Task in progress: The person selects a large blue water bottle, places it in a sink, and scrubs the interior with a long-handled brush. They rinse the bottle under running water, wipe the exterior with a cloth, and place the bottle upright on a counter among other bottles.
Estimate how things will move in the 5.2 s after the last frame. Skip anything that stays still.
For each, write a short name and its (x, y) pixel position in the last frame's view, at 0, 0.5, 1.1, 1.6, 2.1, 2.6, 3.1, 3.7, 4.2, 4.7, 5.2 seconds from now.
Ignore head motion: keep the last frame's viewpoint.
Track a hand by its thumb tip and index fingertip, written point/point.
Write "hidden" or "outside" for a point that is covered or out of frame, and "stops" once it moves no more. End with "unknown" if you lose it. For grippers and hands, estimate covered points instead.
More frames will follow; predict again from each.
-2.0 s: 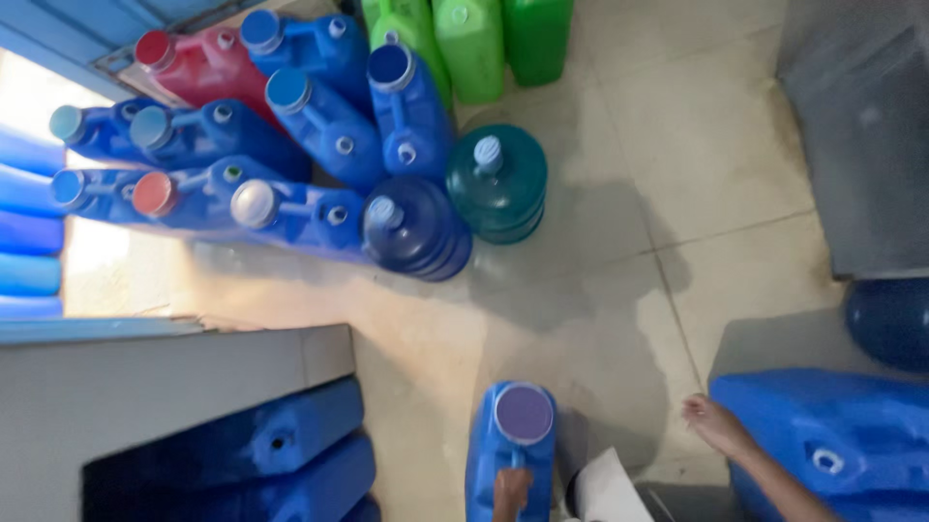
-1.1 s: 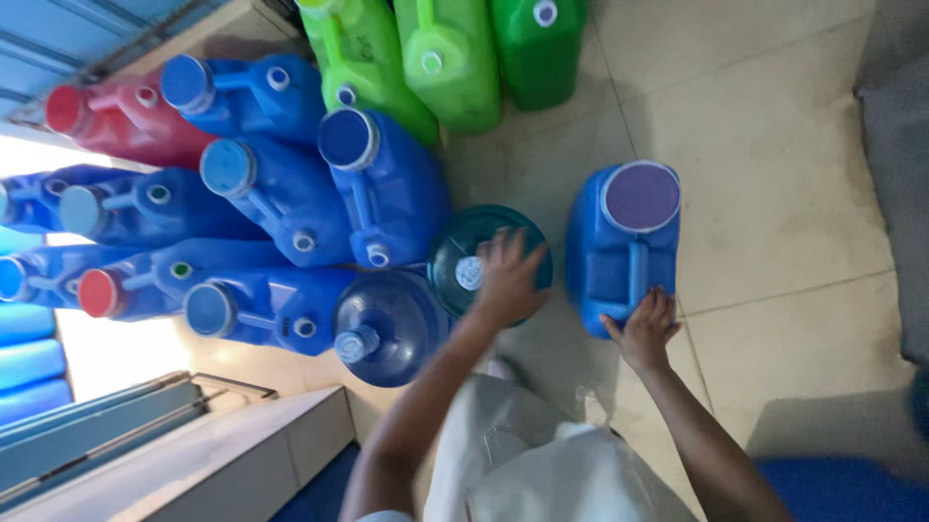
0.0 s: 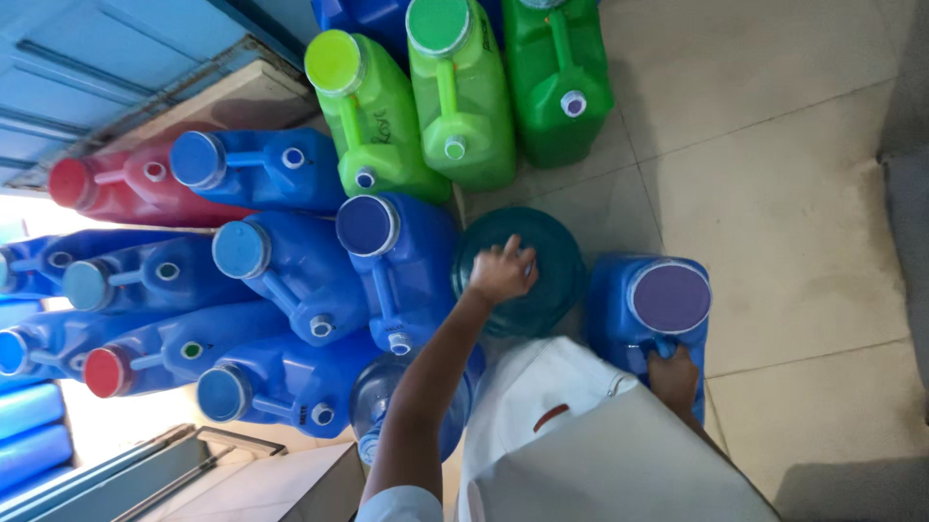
blue jerrycan with purple cap: (650, 328) (653, 341) (652, 334) (637, 267) (646, 236) (646, 236) hidden hidden hidden hidden hidden
teal round water bottle: (518, 271) (537, 267) (508, 285) (509, 286) (513, 343) outside hidden hidden hidden hidden hidden
left hand: (534, 265)/(527, 257) (561, 283)/(559, 272) (531, 318)/(530, 305) (525, 324)/(526, 311) (560, 322)/(569, 276) outside outside outside outside outside outside
right hand: (653, 347)/(672, 346) (655, 353)/(663, 359) (645, 340)/(655, 350) (635, 267)/(640, 276) (747, 397)/(761, 370) outside outside outside outside outside outside

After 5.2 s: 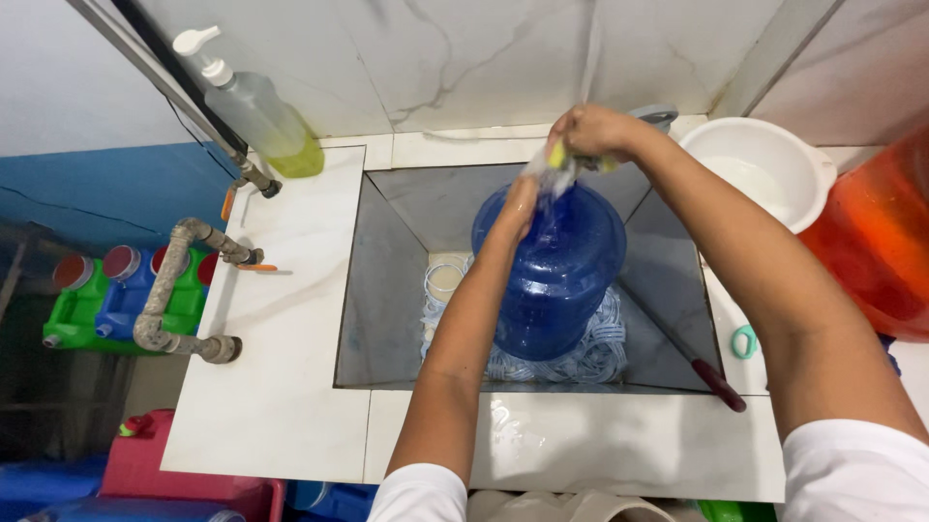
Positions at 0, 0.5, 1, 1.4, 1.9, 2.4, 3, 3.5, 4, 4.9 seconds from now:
large translucent blue water bottle: (549, 264) (553, 262) (547, 261) (547, 263) (547, 258) (549, 260) (545, 265) (590, 309) (603, 319) (603, 301)
yellow sponge: (572, 154) (549, 153) (573, 159) (545, 173) (563, 148) (743, 192) stops
long-handled metal bottle brush: (678, 341) (678, 341) (678, 341) (678, 341) (678, 341) (678, 341) (676, 308) (891, 422) (916, 428) (800, 378)
left hand: (547, 161)/(562, 168) (556, 166)/(569, 164) (543, 163)/(556, 162) (544, 170)/(558, 174) (544, 168)/(557, 171) (551, 160)/(563, 168) (563, 162)/(578, 174) (704, 260)/(706, 275) (861, 340)/(781, 339) (741, 330)/(730, 320)
right hand: (567, 145)/(554, 157) (551, 130)/(553, 143) (570, 150)/(545, 158) (519, 138)/(539, 162) (563, 99)/(564, 113) (642, 280)/(650, 279) (671, 314)/(670, 292) outside outside (843, 433)/(811, 379)

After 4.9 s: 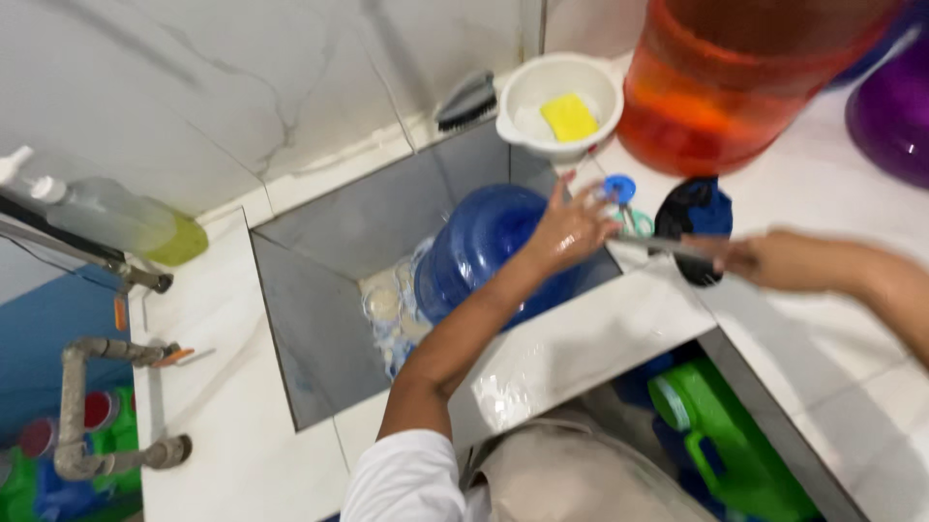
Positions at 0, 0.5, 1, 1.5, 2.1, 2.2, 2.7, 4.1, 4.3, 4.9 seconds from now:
large translucent blue water bottle: (496, 254) (494, 263) (460, 258) (489, 269) (507, 267) (504, 266) (520, 278) (498, 260) (518, 257) (523, 260)
long-handled metal bottle brush: (656, 245) (565, 216) (572, 263) (562, 355) (572, 435) (615, 413) (602, 406) (680, 435) (673, 446) (675, 459)
left hand: (613, 231)/(607, 228) (570, 250)/(558, 211) (584, 278)/(593, 229) (653, 394)/(700, 362) (652, 410)/(701, 376) (655, 409)/(706, 373) (687, 401)/(711, 388) (647, 408)/(694, 380) (651, 396)/(687, 392) (666, 402)/(711, 384)
right hand: (707, 274)/(673, 245) (601, 223)/(601, 216) (620, 257)/(651, 255) (714, 409)/(736, 412) (719, 452)/(729, 450) (718, 444)/(731, 445) (732, 405)/(745, 402) (784, 496)/(793, 521) (784, 503)/(792, 513) (757, 456)/(765, 438)

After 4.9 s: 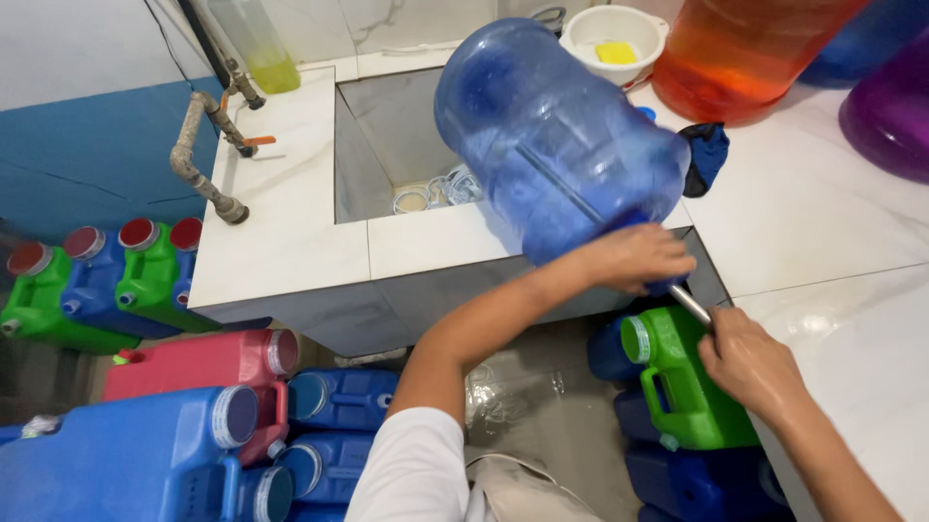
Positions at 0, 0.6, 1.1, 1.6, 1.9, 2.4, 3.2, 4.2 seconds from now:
large translucent blue water bottle: (557, 141) (574, 140) (568, 135) (580, 136) (583, 127) (569, 116) (569, 117) (556, 116)
long-handled metal bottle brush: (639, 254) (635, 218) (625, 217) (637, 215) (681, 273) (737, 328) (692, 315) (695, 301)
left hand: (640, 292)/(681, 268) (666, 296)/(700, 266) (662, 288)/(702, 254) (685, 263)/(711, 242) (655, 279)/(693, 252) (636, 259)/(671, 233) (640, 241)/(667, 220) (634, 230)/(654, 209)
right hand: (703, 330)/(714, 322) (698, 325)/(702, 295) (704, 307)/(702, 290) (737, 295)/(741, 323) (751, 358)/(760, 382) (814, 444)/(805, 457) (785, 441)/(799, 460) (795, 419)/(810, 436)

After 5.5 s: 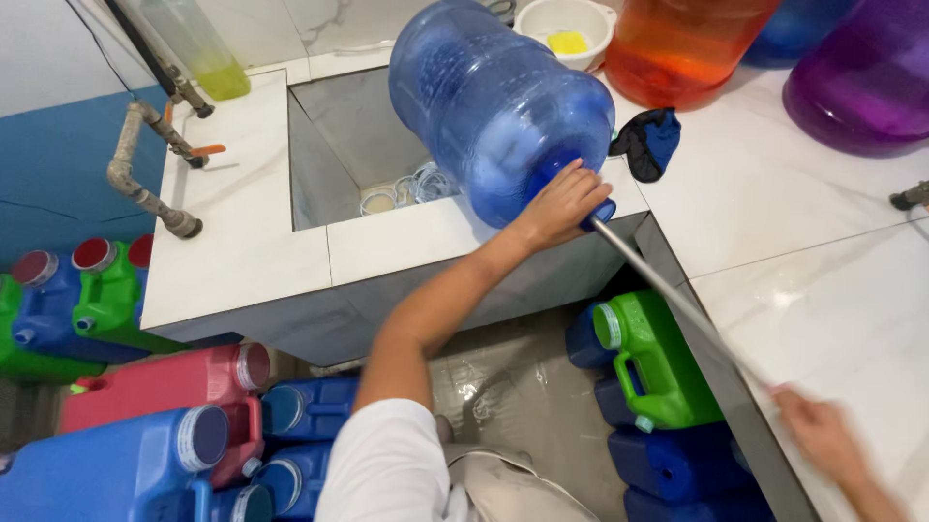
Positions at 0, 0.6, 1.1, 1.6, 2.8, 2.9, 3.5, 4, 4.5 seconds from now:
large translucent blue water bottle: (501, 112) (501, 128) (489, 124) (489, 141) (522, 137) (519, 138) (513, 148) (541, 125) (551, 119)
long-handled metal bottle brush: (660, 286) (617, 281) (627, 284) (626, 275) (599, 201) (611, 198) (694, 258) (669, 309) (717, 336)
left hand: (597, 217)/(616, 193) (602, 277)/(637, 253) (593, 267)/(627, 245) (613, 257)/(642, 237) (626, 273)/(661, 241) (629, 270)/(664, 236) (647, 260)/(673, 233) (617, 277)/(656, 248) (618, 254)/(653, 235)
right hand: (773, 387)/(783, 414) (680, 349)/(677, 381) (704, 371)/(702, 406) (710, 364)/(698, 381) (665, 288)/(675, 284) (659, 289)/(673, 288) (780, 326)/(782, 311) (750, 398)/(760, 426) (788, 457)/(780, 464)

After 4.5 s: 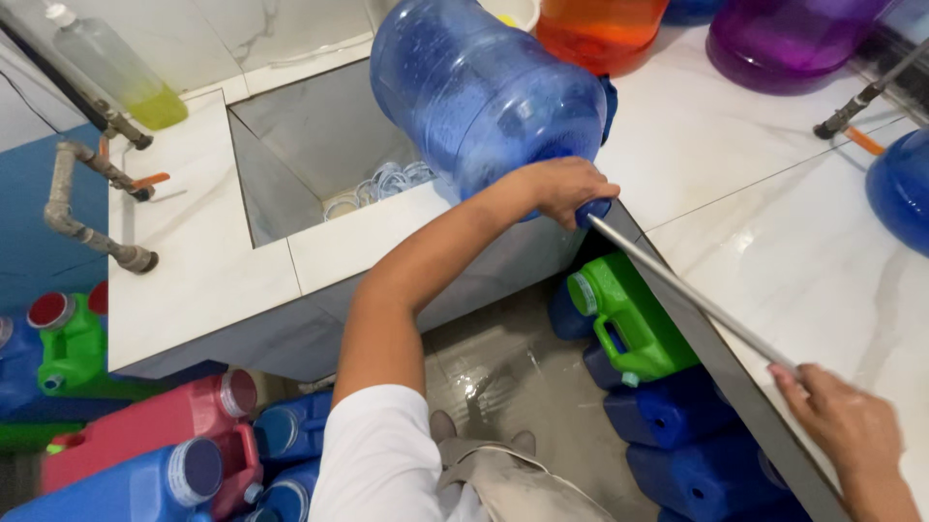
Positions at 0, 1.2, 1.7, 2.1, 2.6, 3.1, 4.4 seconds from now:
large translucent blue water bottle: (488, 101) (477, 98) (471, 107) (480, 108) (478, 110) (470, 119) (452, 119)
long-handled metal bottle brush: (678, 286) (641, 256) (679, 249) (655, 266) (605, 252) (561, 173) (643, 309)
left hand: (573, 222)/(602, 199) (569, 203)/(607, 170) (564, 203)/(596, 172) (581, 214)/(603, 185) (577, 244)/(605, 214) (589, 237)/(616, 203) (578, 234)/(595, 208)
right hand: (755, 384)/(750, 393) (746, 372)/(743, 396) (805, 345)/(828, 352) (771, 359)/(779, 372) (691, 311)/(688, 312) (634, 245)/(644, 235) (691, 411)/(693, 380)

